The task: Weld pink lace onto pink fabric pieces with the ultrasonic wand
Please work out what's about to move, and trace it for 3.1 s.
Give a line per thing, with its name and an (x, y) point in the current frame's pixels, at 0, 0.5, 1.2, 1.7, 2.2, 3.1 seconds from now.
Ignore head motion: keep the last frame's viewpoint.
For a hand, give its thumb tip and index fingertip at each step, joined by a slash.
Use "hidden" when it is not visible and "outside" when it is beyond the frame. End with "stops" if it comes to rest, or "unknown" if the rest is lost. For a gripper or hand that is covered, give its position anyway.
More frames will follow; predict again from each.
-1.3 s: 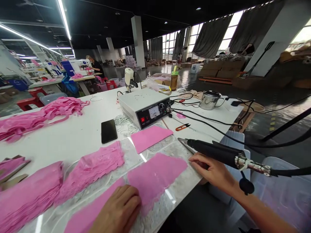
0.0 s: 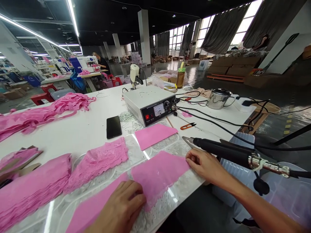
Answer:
left hand: (142, 199)/(146, 206) (144, 200)/(147, 207) (138, 203)/(152, 200) (145, 205)/(149, 210) (144, 203)/(149, 210) (152, 196)/(157, 200)
right hand: (189, 159)/(188, 163) (189, 158)/(191, 164) (188, 155)/(186, 154) (188, 155)/(184, 155) (187, 155)/(184, 154) (192, 155)/(187, 154)

